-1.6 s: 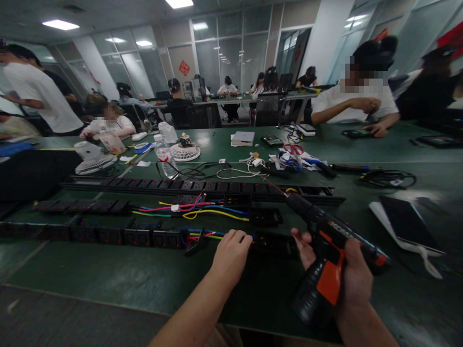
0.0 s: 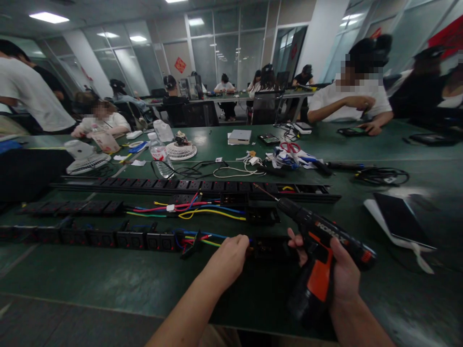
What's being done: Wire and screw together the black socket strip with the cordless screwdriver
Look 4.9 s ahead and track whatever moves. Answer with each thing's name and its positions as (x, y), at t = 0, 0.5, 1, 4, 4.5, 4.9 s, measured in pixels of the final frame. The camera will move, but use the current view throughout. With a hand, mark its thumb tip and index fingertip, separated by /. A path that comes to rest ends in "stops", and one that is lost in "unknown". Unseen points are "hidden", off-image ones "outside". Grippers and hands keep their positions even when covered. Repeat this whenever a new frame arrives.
black and orange cordless screwdriver: (327, 234) (319, 227) (320, 231) hidden hidden hidden
left hand: (240, 251)/(246, 252) (245, 247)/(246, 249) (247, 247)/(251, 243) stops
right hand: (329, 237)/(306, 231) (321, 229)/(300, 224) (320, 232)/(299, 222) unknown

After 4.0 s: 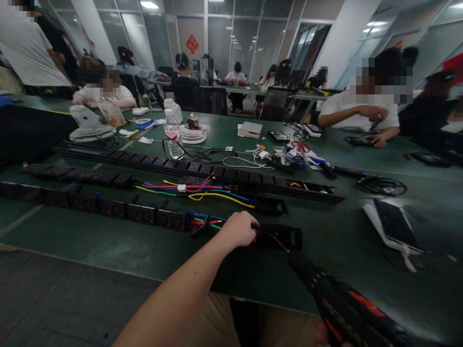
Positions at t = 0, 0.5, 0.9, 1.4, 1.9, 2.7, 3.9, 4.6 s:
black and orange cordless screwdriver: hidden hidden hidden (343, 312) (345, 320) (342, 319) (343, 323) (346, 327)

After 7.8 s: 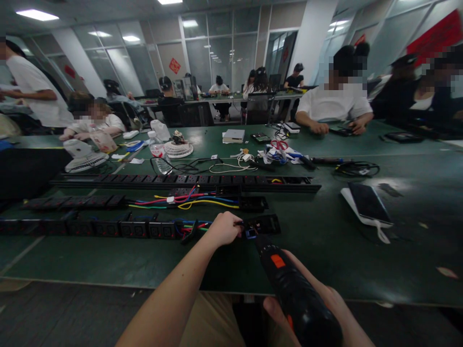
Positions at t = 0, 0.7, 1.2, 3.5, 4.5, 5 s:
socket strip's bundle of coloured wires: (204, 227) (204, 226) (203, 226) (224, 221) (224, 221) (197, 222)

